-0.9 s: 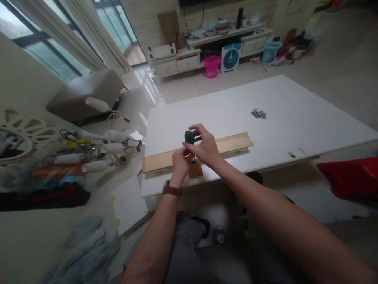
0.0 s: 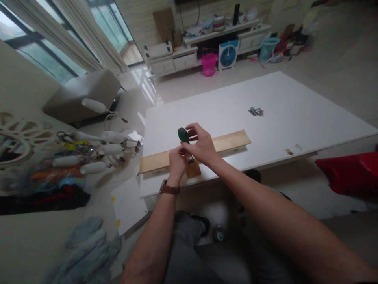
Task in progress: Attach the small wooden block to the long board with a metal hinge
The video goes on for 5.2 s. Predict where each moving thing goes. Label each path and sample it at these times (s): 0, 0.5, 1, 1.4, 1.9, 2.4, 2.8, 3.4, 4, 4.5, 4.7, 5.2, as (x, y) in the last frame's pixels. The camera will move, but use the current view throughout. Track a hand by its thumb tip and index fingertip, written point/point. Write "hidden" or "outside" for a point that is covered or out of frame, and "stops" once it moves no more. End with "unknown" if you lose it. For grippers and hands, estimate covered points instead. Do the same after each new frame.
green-handled screwdriver: (184, 138) (187, 136) (191, 133) (195, 130) (195, 130) (200, 128) (205, 127) (209, 127) (197, 132) (197, 131) (200, 130) (202, 127)
left hand: (190, 152)/(192, 150) (191, 153)/(193, 151) (191, 157)/(194, 158) stops
right hand: (184, 143)/(185, 131) (182, 140)/(185, 131) (185, 136)/(190, 127) (188, 132)/(194, 124) (189, 133)/(194, 125) (195, 132)/(200, 124) (199, 130)/(204, 122) (203, 130)/(208, 122) (191, 135)/(196, 127) (192, 134)/(196, 126) (193, 133)/(198, 125) (197, 131)/(202, 123)

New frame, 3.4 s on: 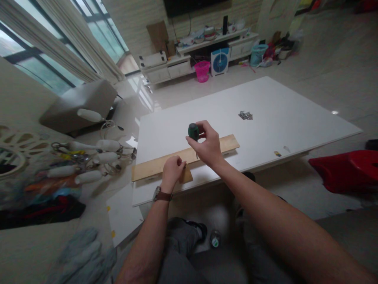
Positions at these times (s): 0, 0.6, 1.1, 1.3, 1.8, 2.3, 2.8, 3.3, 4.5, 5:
green-handled screwdriver: (194, 134) (183, 140) (183, 138) (185, 138) (187, 135) (188, 136) (182, 140) (183, 139) (189, 134) (204, 128)
left hand: (184, 162)/(182, 164) (184, 161)/(182, 165) (184, 163)/(184, 164) (185, 162)/(183, 164) (183, 163)/(183, 164) (183, 164)/(185, 164) (185, 162)/(184, 164) (184, 162)/(183, 164) (188, 164)/(190, 165) (211, 174)/(212, 176)
right hand: (188, 138)/(193, 130) (177, 142)/(182, 135) (178, 142)/(182, 134) (179, 141)/(183, 133) (182, 139)/(186, 131) (182, 140)/(186, 132) (177, 143)/(181, 135) (178, 143)/(181, 135) (183, 138)/(188, 130) (197, 131)/(204, 123)

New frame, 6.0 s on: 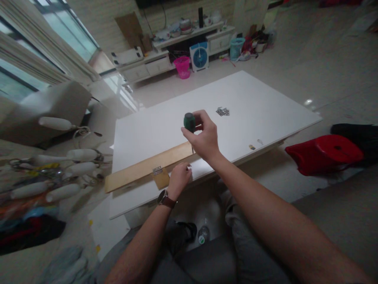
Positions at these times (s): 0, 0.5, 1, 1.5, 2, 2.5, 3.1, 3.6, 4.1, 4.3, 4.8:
green-handled screwdriver: (190, 125) (151, 144) (135, 154) (135, 156) (138, 157) (136, 159) (138, 158) (140, 156) (133, 158) (138, 156) (134, 159)
left hand: (189, 170)/(191, 169) (158, 172)/(151, 169) (150, 170)/(149, 172) (146, 172)/(141, 168) (147, 167)/(147, 159) (146, 164)/(146, 159) (148, 166)/(148, 162) (148, 164)/(144, 164) unknown
right hand: (183, 128)/(189, 120) (144, 149)/(150, 139) (130, 159)/(133, 150) (131, 161)/(130, 151) (137, 163)/(129, 153) (136, 165)/(132, 151) (133, 164)/(130, 152) (130, 162)/(132, 151) (132, 163)/(129, 151) (131, 164)/(131, 150) (134, 164)/(126, 152)

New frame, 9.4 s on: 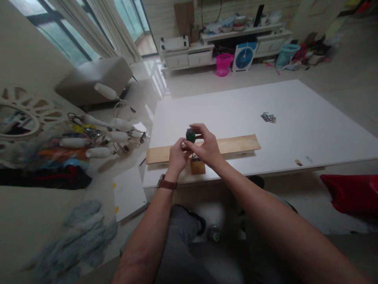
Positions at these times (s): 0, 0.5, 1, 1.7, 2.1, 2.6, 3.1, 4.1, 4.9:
right hand: (186, 142)/(189, 127) (188, 143)/(190, 129) (190, 140)/(191, 127) (186, 143)/(190, 129) (188, 143)/(190, 129) (195, 148)/(193, 139) (193, 150)/(190, 144) (193, 149)/(187, 141) (193, 149)/(186, 139)

